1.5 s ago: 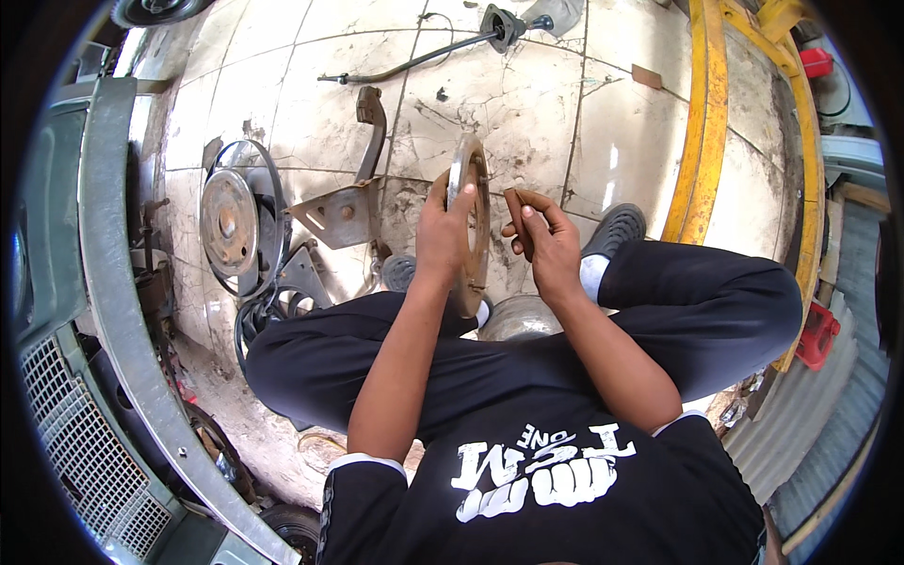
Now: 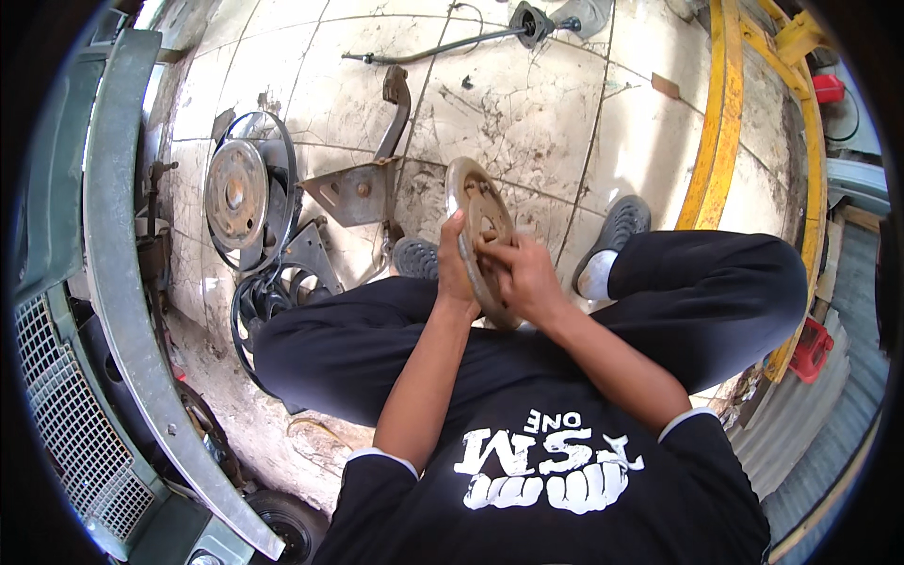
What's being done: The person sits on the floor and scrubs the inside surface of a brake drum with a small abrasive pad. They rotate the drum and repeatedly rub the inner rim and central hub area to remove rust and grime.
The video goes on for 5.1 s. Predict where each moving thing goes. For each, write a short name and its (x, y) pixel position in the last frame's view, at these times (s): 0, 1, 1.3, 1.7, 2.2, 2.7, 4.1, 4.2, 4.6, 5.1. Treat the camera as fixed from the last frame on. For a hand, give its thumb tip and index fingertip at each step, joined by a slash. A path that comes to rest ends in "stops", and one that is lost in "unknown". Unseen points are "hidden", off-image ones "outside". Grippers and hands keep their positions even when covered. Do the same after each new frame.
small brown abrasive pad: (484, 249) (483, 222) (478, 228) (490, 226) (478, 226) (478, 213) (484, 196) (476, 222) (485, 191) (489, 191)
left hand: (456, 210)/(490, 206) (454, 218)/(486, 210) (455, 215)/(489, 212) (468, 192)/(502, 196) (454, 197)/(489, 192) (453, 204)/(486, 198) (451, 201)/(486, 200) (454, 194)/(492, 195) (456, 203)/(490, 207) (459, 203)/(492, 209)
right hand: (492, 259)/(479, 242) (494, 234)/(481, 212) (492, 236)/(481, 217) (493, 229)/(486, 211) (486, 231)/(475, 221) (481, 222)/(472, 210) (483, 201)/(484, 194) (479, 226)/(478, 218) (486, 196)/(486, 188) (491, 195)/(491, 187)

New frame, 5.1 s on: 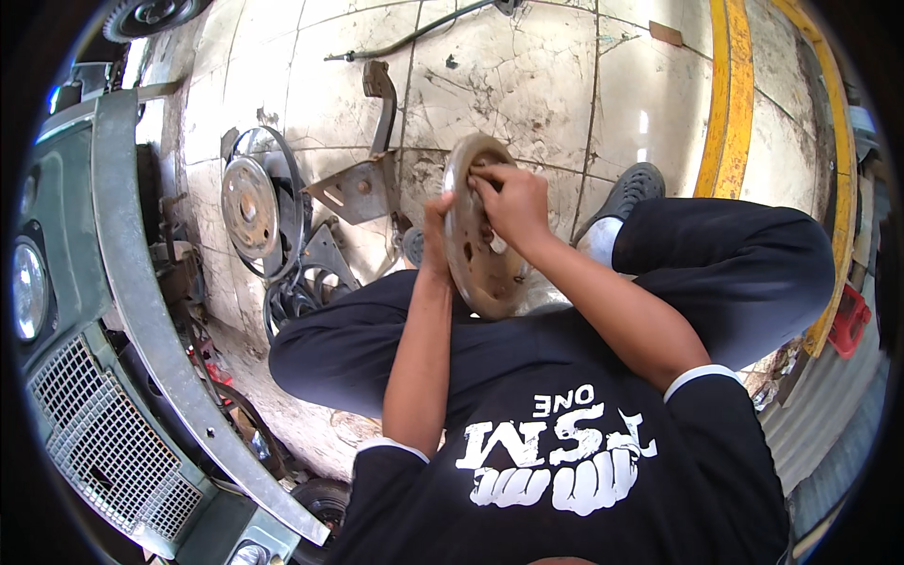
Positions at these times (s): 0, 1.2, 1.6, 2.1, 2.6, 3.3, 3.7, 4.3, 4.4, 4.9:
rusty round brake drum plate: (486, 226) (476, 210) (505, 204) (495, 214) (478, 206) (481, 205) (475, 212) (498, 211) stops
small brown abrasive pad: (476, 175) (479, 224) (521, 183) (506, 209) (481, 222) (477, 191) (473, 200) (507, 230) (499, 217) (496, 216)
left hand: (443, 194)/(483, 193) (442, 180)/(471, 178) (505, 153)/(500, 155) (487, 149)/(498, 162) (453, 166)/(477, 166) (451, 165)/(475, 164) (441, 170)/(477, 163) (474, 186)/(495, 184) (465, 172)/(495, 169) (464, 173)/(496, 166)
right hand: (477, 179)/(478, 170) (480, 229)/(476, 219) (517, 189)/(514, 182) (500, 209)/(497, 198) (479, 228)/(476, 219) (476, 197)/(474, 187) (472, 207)/(467, 196) (504, 235)/(500, 225) (497, 220)/(492, 210) (495, 220)/(494, 208)

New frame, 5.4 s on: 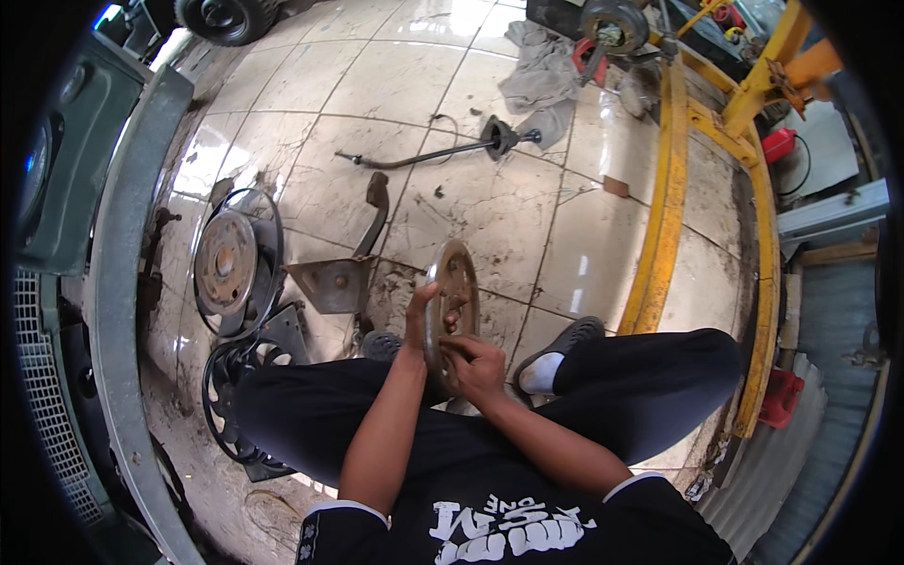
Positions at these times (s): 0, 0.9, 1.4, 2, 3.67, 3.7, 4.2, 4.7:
rusty round brake drum plate: (452, 318) (443, 321) (450, 333) (452, 337) stops
small brown abrasive pad: (446, 345) (438, 338) (432, 338) (432, 343) (442, 321) (444, 328) (444, 315) (443, 325)
left hand: (428, 281)/(457, 278) (409, 293)/(441, 283) (405, 308)/(438, 296) (404, 303)/(437, 293) (415, 307)/(447, 298) stops
right hand: (449, 349)/(444, 338) (443, 339)/(435, 329) (437, 341)/(430, 332) (436, 339)/(429, 332) (445, 330)/(440, 323) (445, 332)/(441, 325) (449, 319)/(442, 310) (453, 328)/(445, 320)

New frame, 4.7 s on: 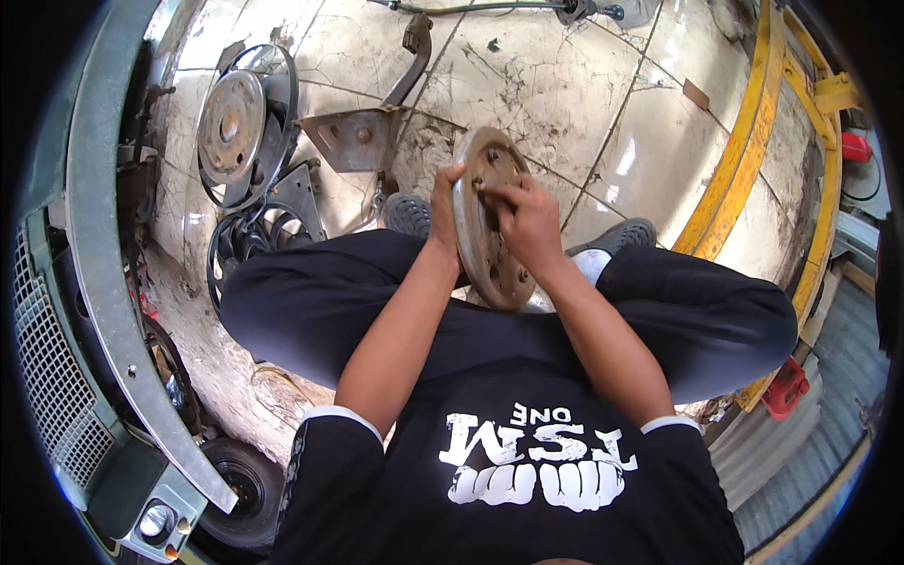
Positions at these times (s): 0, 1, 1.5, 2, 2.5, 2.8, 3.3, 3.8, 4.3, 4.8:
small brown abrasive pad: (487, 195) (485, 215) (492, 180) (494, 172) (494, 169) (491, 156) (488, 160) (489, 159) (482, 160) (479, 165)
left hand: (458, 162)/(501, 158) (461, 164)/(506, 162) (466, 169)/(506, 173) (458, 166)/(502, 170) (458, 167)/(498, 180) (452, 163)/(496, 175) (449, 165)/(492, 177) (455, 166)/(496, 178) (443, 164)/(491, 174) (444, 166)/(489, 174)
right hand: (498, 201)/(490, 190) (493, 211)/(488, 201) (495, 186)/(494, 173) (493, 178)/(493, 167) (496, 176)/(494, 165) (490, 164)/(487, 155) (490, 164)/(487, 156) (491, 162)/(486, 152) (485, 161)/(479, 153) (482, 169)/(474, 161)

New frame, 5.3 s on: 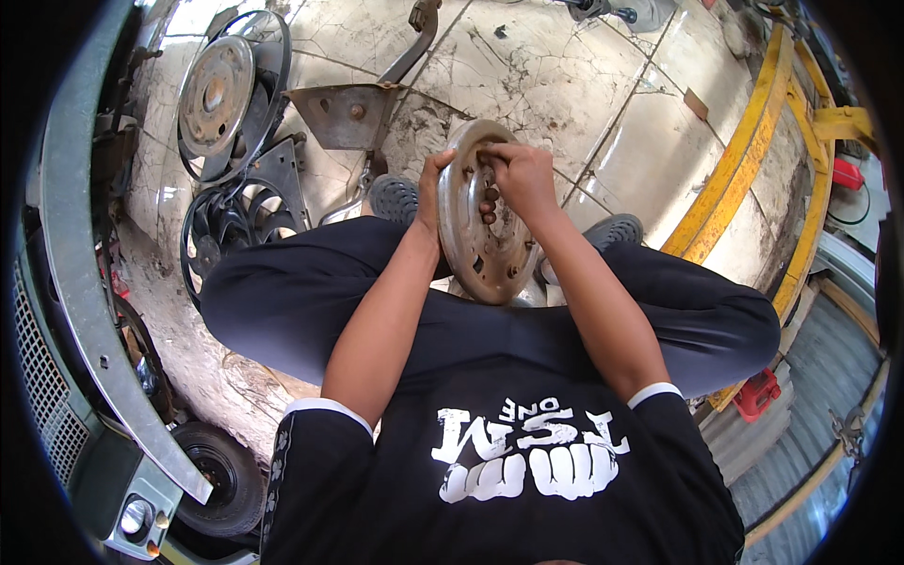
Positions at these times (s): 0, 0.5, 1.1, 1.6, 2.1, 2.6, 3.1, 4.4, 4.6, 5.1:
rusty round brake drum plate: (487, 212) (496, 215) (502, 210) (506, 203) (518, 196) (529, 202) (521, 199) (512, 195) stops
small brown abrasive pad: (486, 153) (497, 152) (521, 143) (608, 155) (549, 131) (545, 157) (530, 171) (498, 161) (493, 172) (496, 155)
left hand: (446, 150)/(493, 166) (465, 149)/(505, 168) (486, 147)/(516, 165) (483, 145)/(503, 154) (487, 157)/(485, 150) (521, 158)/(497, 155) (493, 151)/(475, 149) (473, 137)/(467, 141) stops
right hand: (492, 167)/(484, 160) (501, 168)/(494, 158) (525, 148)/(526, 141) (599, 152)/(606, 146) (547, 135)/(549, 115) (554, 145)/(532, 135) (527, 168)/(529, 170) (494, 159)/(504, 161) (495, 168)/(504, 172) (495, 153)/(505, 157)

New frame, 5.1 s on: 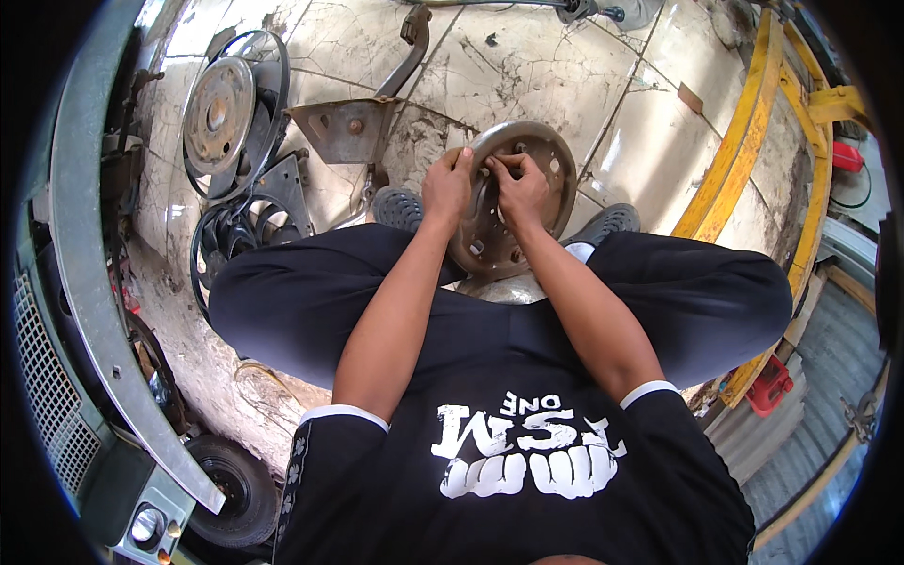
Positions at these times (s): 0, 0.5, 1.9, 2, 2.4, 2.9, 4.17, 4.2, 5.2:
rusty round brake drum plate: (508, 201) (510, 202) (514, 202) (509, 201) (517, 197) (489, 156) (448, 168) (450, 165) (447, 171)
small brown abrasive pad: (493, 162) (499, 169) (512, 164) (511, 163) (526, 158) (512, 151) (521, 139) (529, 139) (437, 205)
left hand: (468, 149)/(468, 153) (469, 149)/(468, 153) (485, 156)/(482, 166) (479, 160)/(473, 164) (487, 188)/(497, 175) (476, 189)/(471, 159) (381, 143)/(424, 123) (385, 140)/(427, 121) (370, 158)/(416, 139)
right hand: (491, 161)/(501, 164) (497, 167)/(507, 168) (510, 166)/(517, 159) (511, 163)/(514, 158) (523, 156)/(520, 149) (504, 154)/(503, 140) (528, 120)/(521, 118) (536, 117)/(527, 116) (439, 209)/(446, 197)

